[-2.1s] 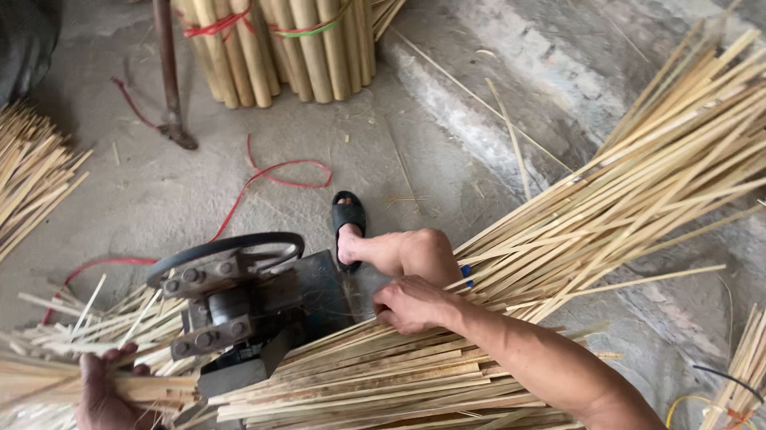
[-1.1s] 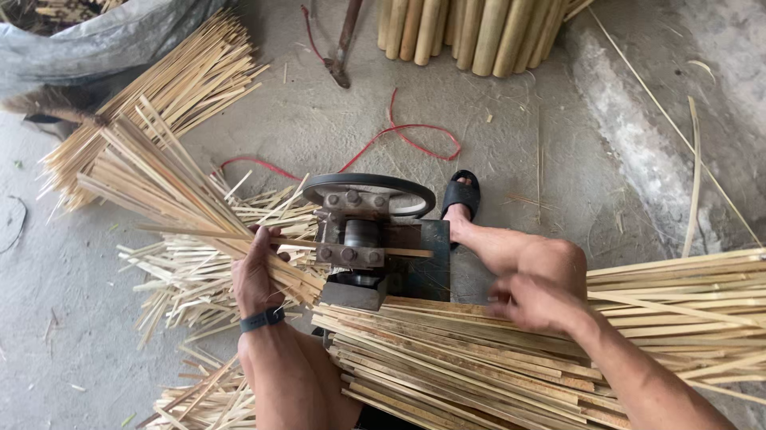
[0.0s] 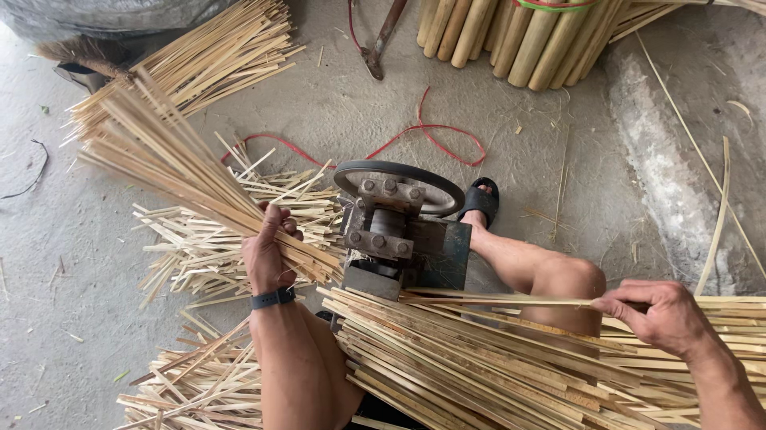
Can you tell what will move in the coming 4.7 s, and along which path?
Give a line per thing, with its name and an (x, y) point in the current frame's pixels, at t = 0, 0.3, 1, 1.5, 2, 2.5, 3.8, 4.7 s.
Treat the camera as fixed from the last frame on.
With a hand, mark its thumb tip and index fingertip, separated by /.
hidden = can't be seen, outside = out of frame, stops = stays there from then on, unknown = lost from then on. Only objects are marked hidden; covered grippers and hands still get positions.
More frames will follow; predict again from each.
fanned bunch of thin bamboo strips: (203, 191) (209, 187) (186, 186) (459, 195) (485, 223) (503, 192) (227, 177) (228, 180)
single bamboo strip: (515, 302) (515, 272) (511, 261) (560, 200) outside outside (193, 190) hidden
single bamboo strip: hidden hidden hidden hidden hidden hidden (502, 279) (203, 190)
left hand: (271, 208)/(269, 202) (284, 210)/(275, 202) (263, 220)/(261, 210) (494, 277)/(493, 259) (496, 280)/(491, 268) (505, 281)/(505, 261) (282, 204)/(280, 196) (291, 204)/(295, 202)
right hand: (599, 305)/(602, 305) (596, 292)/(601, 293) (589, 297)/(594, 299) (630, 265)/(626, 277) outside/(758, 280) outside (555, 295)/(552, 286) (523, 306)/(526, 303)

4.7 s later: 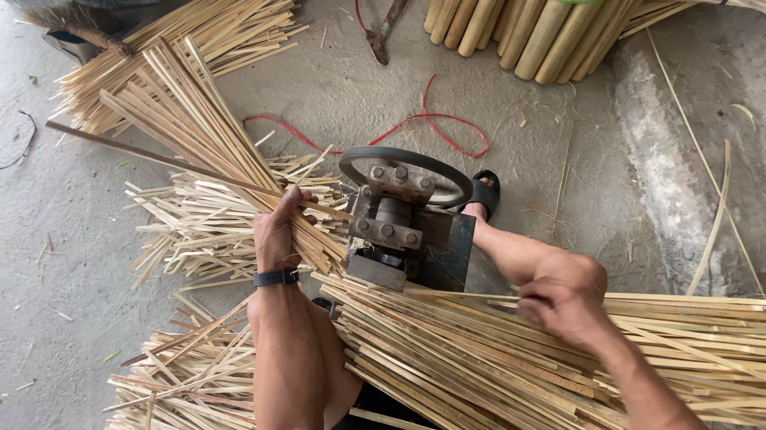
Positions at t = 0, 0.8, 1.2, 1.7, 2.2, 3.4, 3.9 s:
fanned bunch of thin bamboo strips: (227, 161) (230, 153) (212, 156) (227, 163) (205, 173) (222, 164) (193, 188)
single bamboo strip: hidden (351, 216) (189, 170) hidden hidden hidden hidden
single bamboo strip: hidden hidden (502, 292) (502, 260) (206, 181) hidden hidden
left hand: (293, 189)/(296, 188) (301, 190)/(306, 191) (265, 186)/(278, 192) (302, 197)/(299, 195) (280, 191)/(287, 191) (297, 195)/(302, 194) (246, 191)/(260, 197)
right hand: (523, 302)/(526, 299) (521, 307)/(522, 295) (559, 304)/(555, 297) (552, 277)/(555, 271) (522, 321)/(524, 318) (525, 312)/(526, 302) (617, 306)/(623, 301)

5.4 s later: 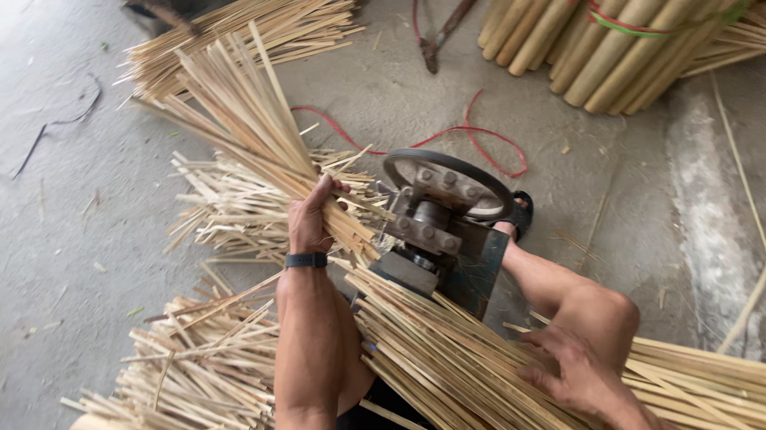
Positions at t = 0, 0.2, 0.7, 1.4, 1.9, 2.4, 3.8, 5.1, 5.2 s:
fanned bunch of thin bamboo strips: (269, 149) (202, 176) (115, 364) outside outside hidden hidden hidden hidden
large bundle of bamboo slats: (461, 364) (461, 364) (461, 364) (461, 364) (447, 401) outside (516, 420) (511, 382) (510, 381)
left hand: (325, 178)/(323, 171) (269, 189)/(273, 186) (187, 353)/(164, 372) (372, 384)/(357, 387) (430, 364)/(435, 354) (430, 360)/(414, 298) (457, 383)/(443, 299) (451, 358)/(464, 358) (437, 360)/(446, 359)
right hand: (522, 367)/(524, 338) (509, 371)/(517, 339) (497, 356)/(501, 325) (497, 351)/(504, 325) (456, 380)/(457, 341) (467, 404)/(454, 294) (448, 359)/(451, 326) (498, 359)/(506, 319) (504, 343)/(509, 321)

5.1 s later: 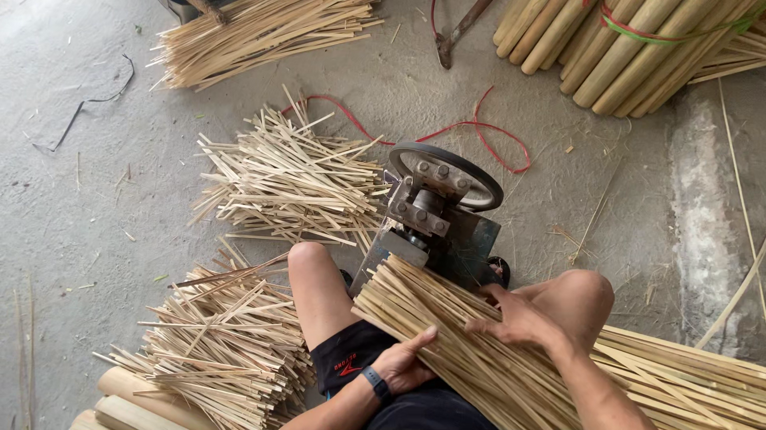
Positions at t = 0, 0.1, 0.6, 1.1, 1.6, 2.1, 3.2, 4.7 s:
large bundle of bamboo slats: (479, 346) (478, 344) (491, 337) stops
single bamboo strip: hidden hidden hidden hidden (530, 309) (528, 278) (296, 126) (278, 138)
single bamboo strip: hidden hidden hidden hidden hidden hidden (524, 277) (671, 290)
left hand: (430, 327)/(444, 331) (417, 329)/(427, 331) (376, 337)/(365, 348) (362, 270)/(359, 257) (375, 273)/(374, 261) (342, 231)/(342, 230) (339, 187)/(342, 190) (331, 184)/(334, 190)
right hand: (472, 330)/(485, 298) (479, 317)/(487, 300) (496, 324)/(497, 312) (508, 314)/(501, 310) (522, 311)/(517, 303) (518, 283)/(535, 271) (533, 284)/(538, 279) (718, 298)/(695, 300)

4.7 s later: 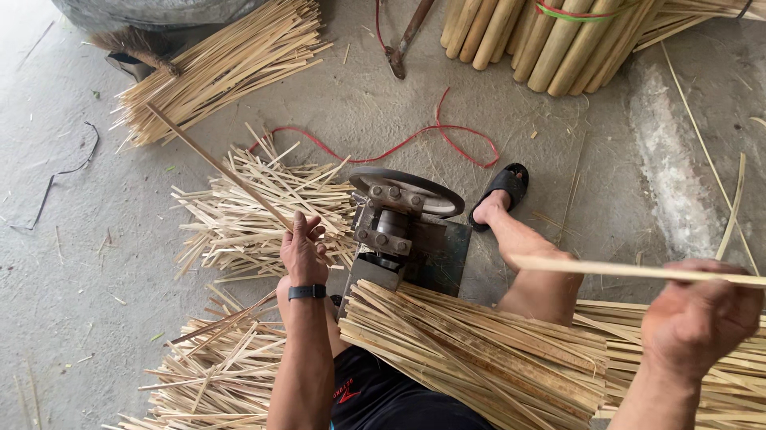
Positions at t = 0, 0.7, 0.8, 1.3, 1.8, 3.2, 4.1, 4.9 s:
single bamboo strip: (233, 179) (239, 174) (236, 168) (242, 160) (243, 156) (256, 188) (215, 189) (265, 186)
single bamboo strip: (640, 271) (523, 278) (529, 275) (365, 232) (261, 201) hidden hidden hidden
single bamboo strip: hidden hidden hidden hidden (506, 305) (503, 271) hidden hidden
single bamboo strip: hidden hidden hidden hidden hidden hidden (531, 282) (512, 273)
left hand: (296, 215)/(303, 219) (303, 215)/(308, 217) (302, 215)/(307, 217) (306, 216)/(311, 215) (301, 206)/(310, 207) (298, 215)/(306, 224) (250, 218)/(274, 218) (300, 215)/(311, 221)
right hand: (685, 273)/(665, 278) (511, 269)/(505, 275) (518, 269)/(516, 274) (484, 294)/(488, 295) (530, 312)/(533, 307) (479, 281)/(484, 263) (572, 304)/(577, 298) (518, 290)/(522, 279)

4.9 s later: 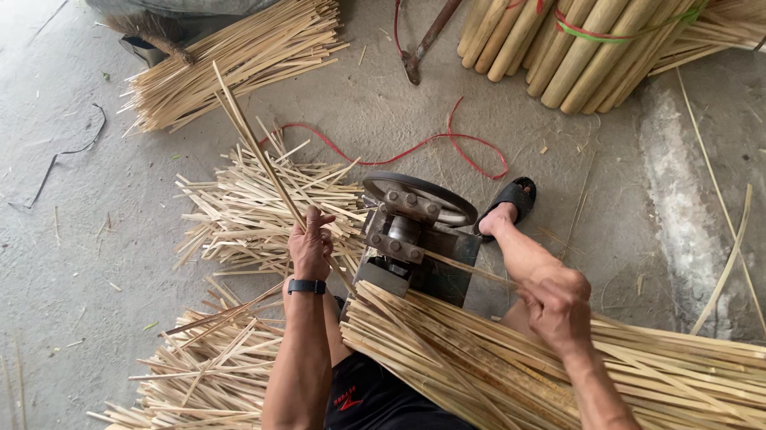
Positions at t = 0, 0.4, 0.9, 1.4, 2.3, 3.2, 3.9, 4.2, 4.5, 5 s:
single bamboo strip: (275, 179) (268, 175) (270, 174) (266, 179) (285, 179) (253, 187) (281, 186) (287, 172) (283, 173) (291, 164)
single bamboo strip: (515, 283) (521, 286) (517, 279) (622, 269) (344, 223) hidden hidden hidden hidden hidden
single bamboo strip: hidden hidden hidden hidden hidden hidden (506, 287) (336, 220) (252, 205) (268, 176)
left hand: (308, 210)/(318, 218) (307, 210)/(315, 217) (306, 210)/(315, 214) (300, 213)/(312, 216) (315, 206)/(327, 213) (277, 211)/(296, 210) (314, 213)/(319, 216) (316, 203)/(326, 212) (308, 204)/(320, 208) (313, 192)/(325, 202)
right hand: (520, 300)/(524, 289) (527, 306)/(526, 289) (525, 289)/(532, 287) (662, 282)/(648, 283) (511, 327)/(506, 321) (503, 322)/(504, 319) (497, 284)/(504, 284) (479, 327)/(484, 318) (483, 333)/(486, 327) (535, 335)/(537, 331)

